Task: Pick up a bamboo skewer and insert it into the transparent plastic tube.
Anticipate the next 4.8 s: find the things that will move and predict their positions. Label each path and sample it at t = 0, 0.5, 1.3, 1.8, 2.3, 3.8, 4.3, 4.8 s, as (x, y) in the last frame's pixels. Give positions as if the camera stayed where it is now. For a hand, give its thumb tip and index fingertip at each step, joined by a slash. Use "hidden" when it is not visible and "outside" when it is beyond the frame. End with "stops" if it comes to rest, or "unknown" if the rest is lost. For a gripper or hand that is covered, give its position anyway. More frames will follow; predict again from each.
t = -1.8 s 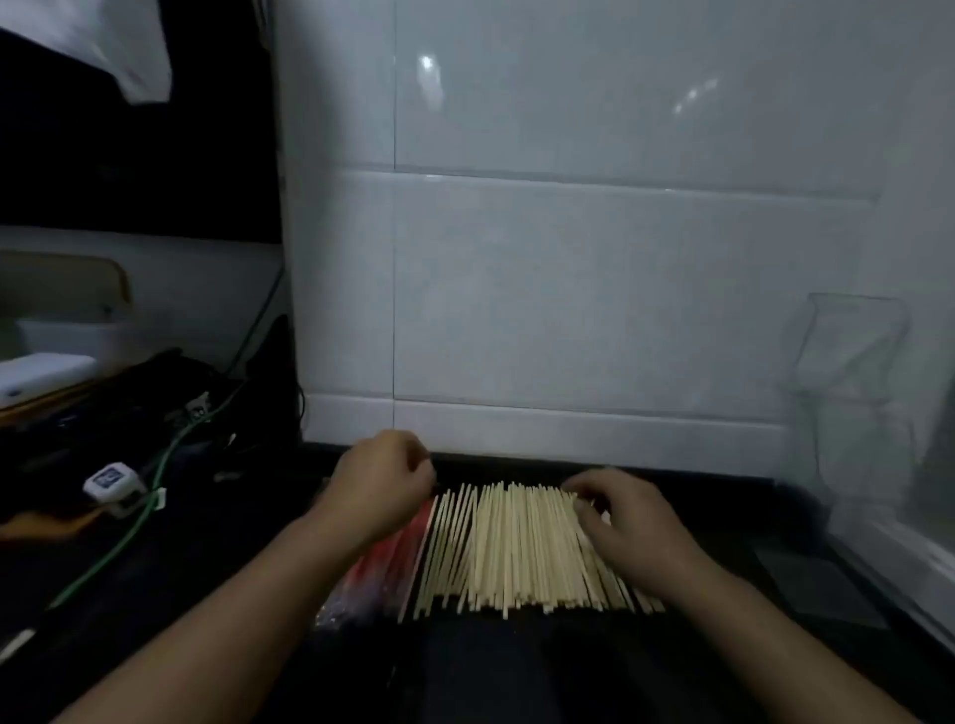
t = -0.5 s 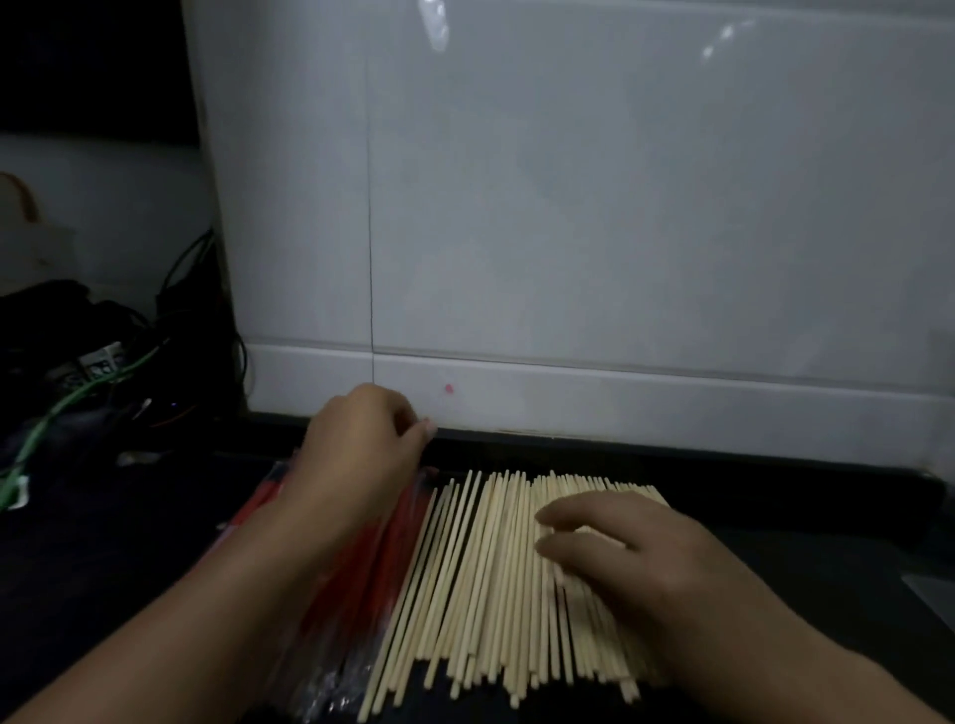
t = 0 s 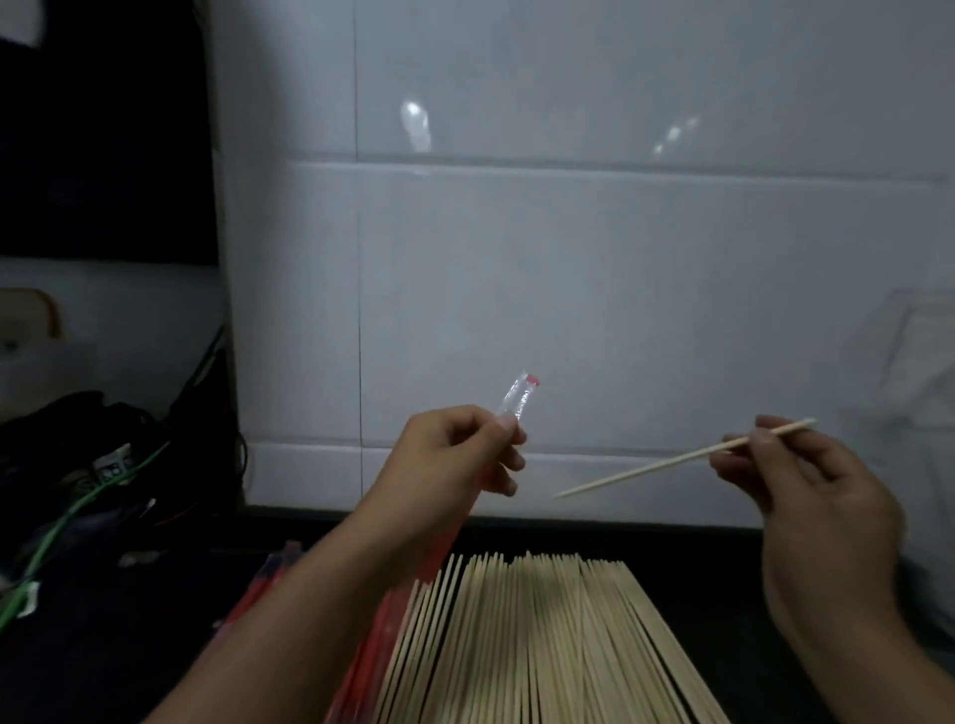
red and clear plastic sleeve: (467, 500) (454, 524) (459, 525) (448, 525) (463, 522) (462, 532) stops
bamboo skewer: (686, 457) (698, 320) (668, 337) (654, 347) (634, 361) stops
left hand: (506, 419)/(527, 445) (514, 426)/(527, 443) (516, 438)/(538, 440) (525, 440)/(529, 451) (521, 439)/(531, 455) (521, 443)/(525, 459) stops
right hand: (765, 435)/(756, 419) (776, 270)/(790, 248) (737, 287)/(748, 268) (724, 295)/(729, 273) (702, 301)/(720, 275) stops

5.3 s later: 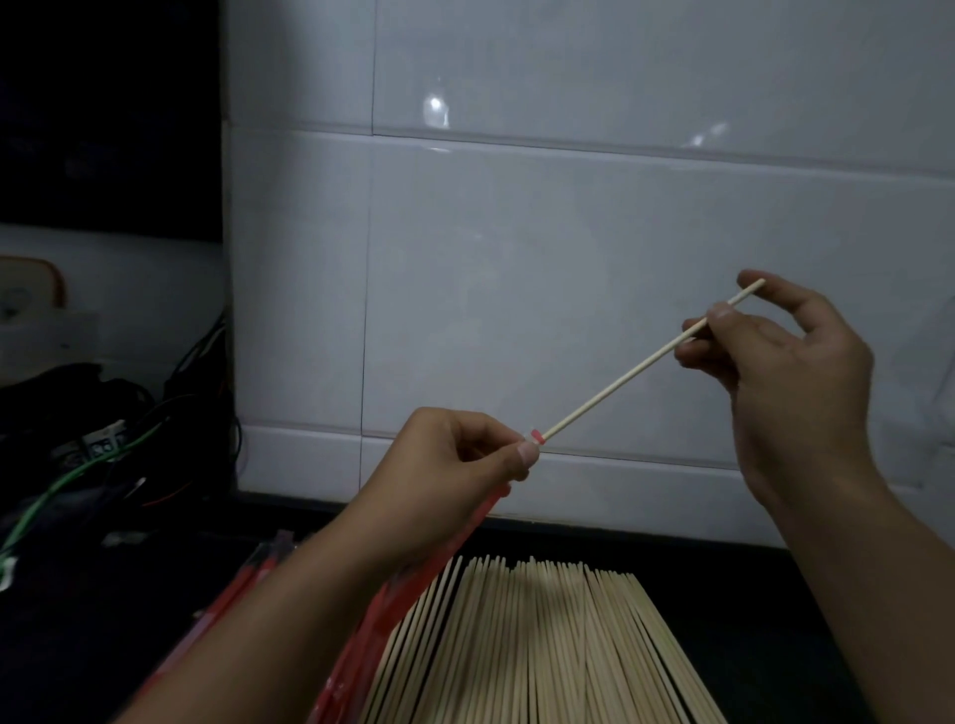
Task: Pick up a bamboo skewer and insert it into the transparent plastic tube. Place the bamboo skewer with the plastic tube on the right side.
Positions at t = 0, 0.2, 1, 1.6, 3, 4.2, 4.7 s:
red and clear plastic sleeve: (463, 530) (453, 532) (440, 590) (475, 587) (533, 621) (481, 531) (506, 555)
bamboo skewer: (651, 361) (543, 429) hidden hidden hidden hidden hidden
bamboo skewer: hidden hidden hidden (699, 465) (612, 505) hidden hidden
left hand: (536, 443)/(539, 458) (529, 435)/(535, 454) (503, 462)/(521, 477) (533, 469)/(550, 480) (574, 524)/(587, 534) (456, 352)/(455, 322) (457, 392)/(467, 378)
right hand: (723, 302)/(739, 274) (640, 341)/(628, 335) (565, 717)/(539, 706) (801, 436)/(827, 394) (732, 461)/(724, 406) (467, 601)/(449, 606) (487, 574)/(472, 581)

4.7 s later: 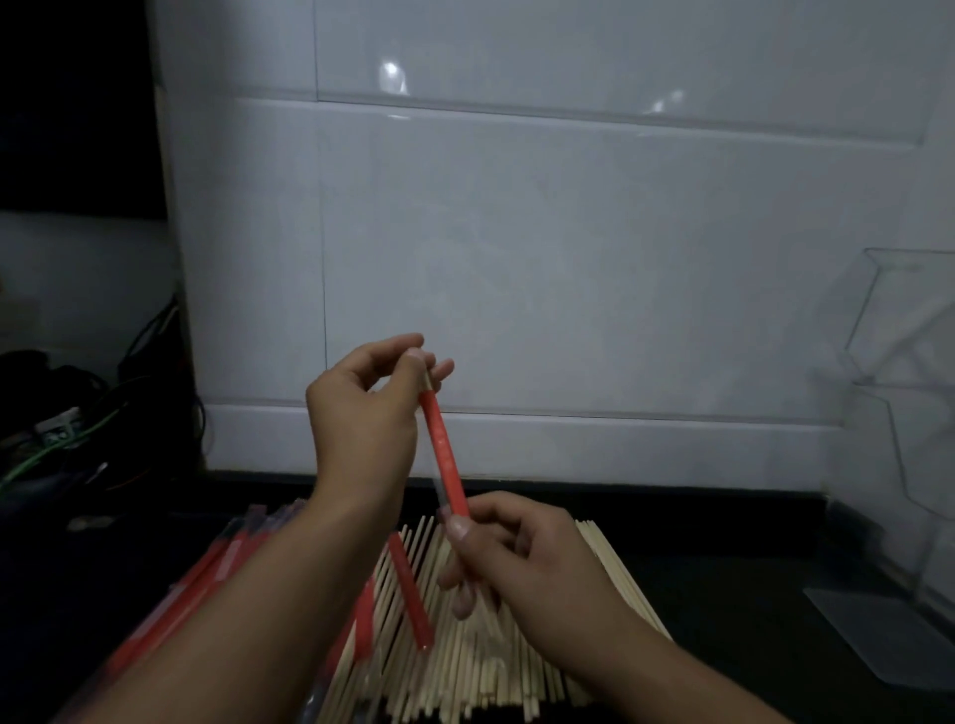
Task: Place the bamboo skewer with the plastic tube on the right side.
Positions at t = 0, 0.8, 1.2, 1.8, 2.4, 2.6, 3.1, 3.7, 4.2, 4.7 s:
red and clear plastic sleeve: (452, 485) (732, 635) (719, 634) stops
red and clear plastic sleeve: hidden hidden (361, 614) (414, 552) (411, 526) (418, 533) (423, 538) (434, 532) (422, 531) (422, 535)
bamboo skewer: hidden hidden hidden hidden (621, 456) (649, 438) (664, 439) (555, 481) (453, 512) (452, 517)
left hand: (415, 355)/(425, 342) (431, 529)/(394, 535) (406, 521)/(377, 541) (470, 520)/(490, 497) (503, 477)/(507, 485) (510, 486)/(515, 491) (513, 491)/(520, 496) (523, 494)/(527, 502) (510, 486)/(516, 494) (509, 488)/(516, 493)
right hand: (449, 519)/(436, 527) (686, 596)/(707, 599) (614, 581)/(638, 592) (612, 584)/(617, 591) (612, 451)/(596, 434) (663, 421)/(631, 427) (674, 423)/(647, 430) (567, 477)/(551, 457) (599, 488)/(592, 420) (638, 600)/(628, 580)

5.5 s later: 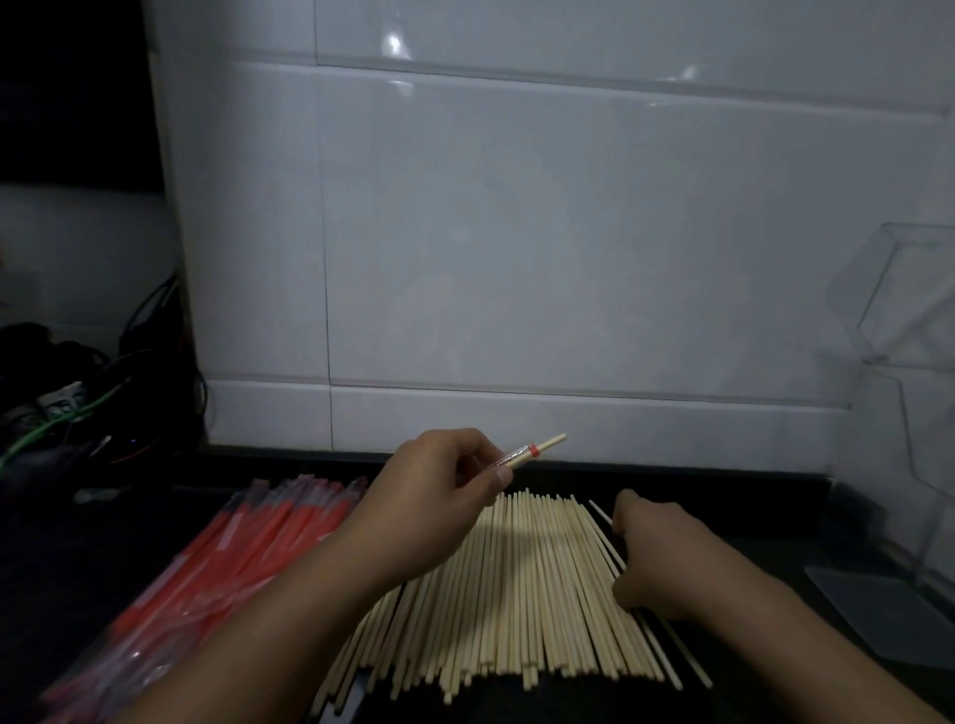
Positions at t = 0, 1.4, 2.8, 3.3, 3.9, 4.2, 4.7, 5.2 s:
red and clear plastic sleeve: (421, 509) (427, 513) (426, 520) (426, 519) (453, 508) (520, 479) (515, 479) (527, 497)
bamboo skewer: (634, 591) (672, 410) (538, 464) hidden hidden hidden hidden hidden
left hand: (510, 466)/(517, 468) (518, 474)/(523, 482) (521, 478)/(523, 490) (520, 473)/(521, 485) (530, 472)/(533, 479) (518, 469)/(522, 479) (509, 468)/(512, 481) (540, 498)/(539, 499)
right hand: (614, 589)/(607, 527) (679, 397)/(647, 407) (637, 436)/(636, 380) (554, 500)/(527, 435) (572, 452)/(554, 447) (618, 417)/(616, 421) (628, 444)/(617, 446) (632, 426)/(606, 440)

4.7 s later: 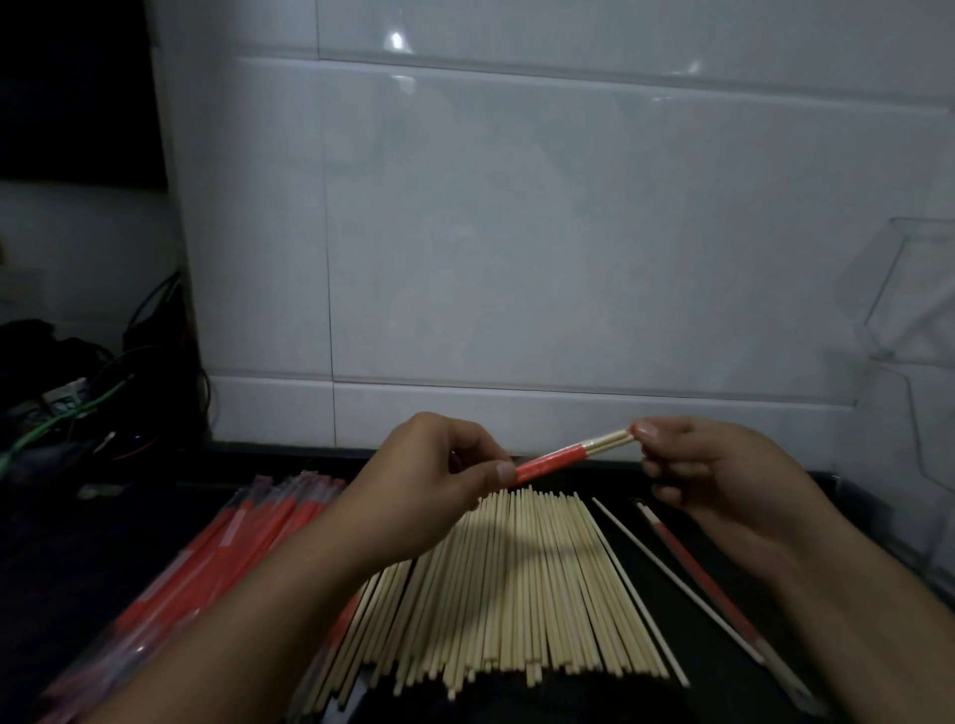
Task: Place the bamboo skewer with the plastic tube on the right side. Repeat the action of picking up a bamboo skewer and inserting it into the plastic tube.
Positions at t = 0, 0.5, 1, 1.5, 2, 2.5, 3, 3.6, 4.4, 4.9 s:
red and clear plastic sleeve: (519, 475) (532, 494) (564, 500) (718, 579) (733, 596) stops
red and clear plastic sleeve: hidden hidden hidden hidden hidden (352, 582) (421, 508) (423, 504) (426, 510) (430, 509)
bamboo skewer: (677, 579) (677, 579) (677, 579) (677, 579) (677, 579) (677, 579) (676, 583) (663, 391) (647, 420) (619, 430)
left hand: (513, 464)/(516, 478) (544, 495)/(543, 496) (569, 465)/(571, 492) (406, 492)/(391, 491) (390, 507)/(367, 511) (408, 496)/(375, 514) (487, 476)/(498, 462) (491, 452)/(504, 455) (495, 464)/(509, 469) (502, 463)/(515, 470)
right hand: (633, 441)/(622, 443) (637, 423)/(611, 437) (586, 431)/(564, 453) (672, 521)/(670, 528) (668, 544)/(679, 545) (636, 509)/(656, 517) (628, 547)/(646, 541) (634, 413)/(615, 410) (640, 409)/(613, 418) (593, 434)/(567, 437)

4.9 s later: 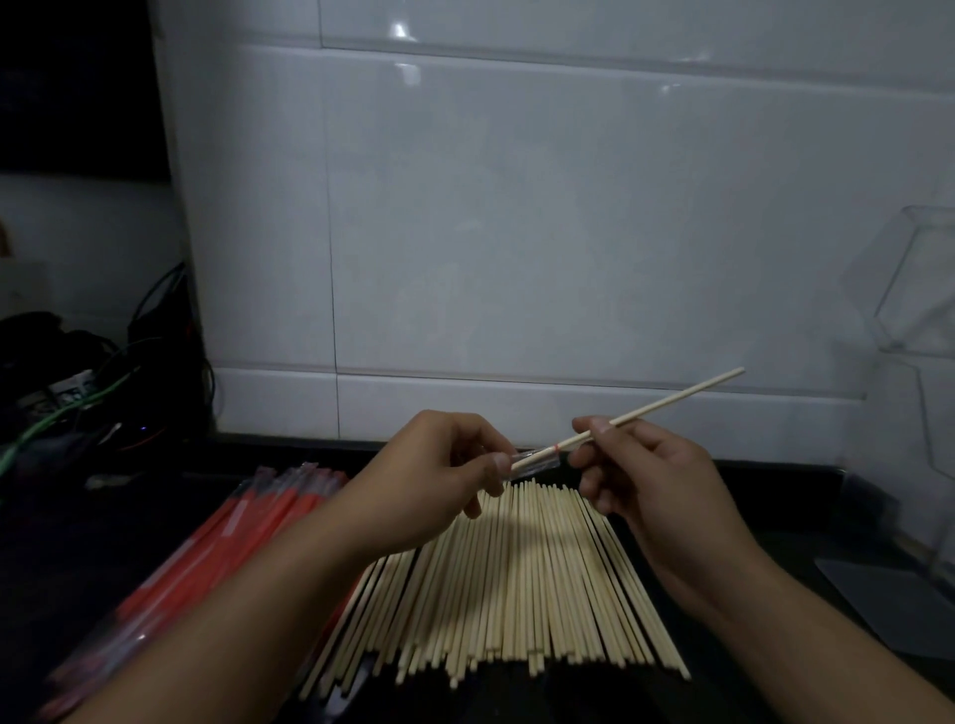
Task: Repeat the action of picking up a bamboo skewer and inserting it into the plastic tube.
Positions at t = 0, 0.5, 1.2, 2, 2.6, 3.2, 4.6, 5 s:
red and clear plastic sleeve: (433, 500) (436, 503) (425, 497) (421, 496) (426, 497) (425, 498) (411, 518) (409, 593)
bamboo skewer: (622, 419) (629, 419) (432, 494) (428, 493) (430, 496) (430, 497) hidden hidden
bamboo skewer: hidden hidden hidden (625, 567) (658, 400) (677, 403) hidden hidden
left hand: (505, 455)/(518, 462) (511, 452)/(521, 464) (496, 441)/(506, 453) (489, 441)/(502, 450) (495, 443)/(504, 454) (496, 448)/(506, 458) (503, 451)/(510, 462) (499, 543)/(490, 529)
right hand: (596, 425)/(570, 428) (596, 428)/(564, 428) (567, 481)/(548, 402) (605, 568)/(592, 530) (680, 384)/(659, 382) (713, 380)/(695, 385) (538, 504)/(514, 442) (542, 502)/(526, 491)

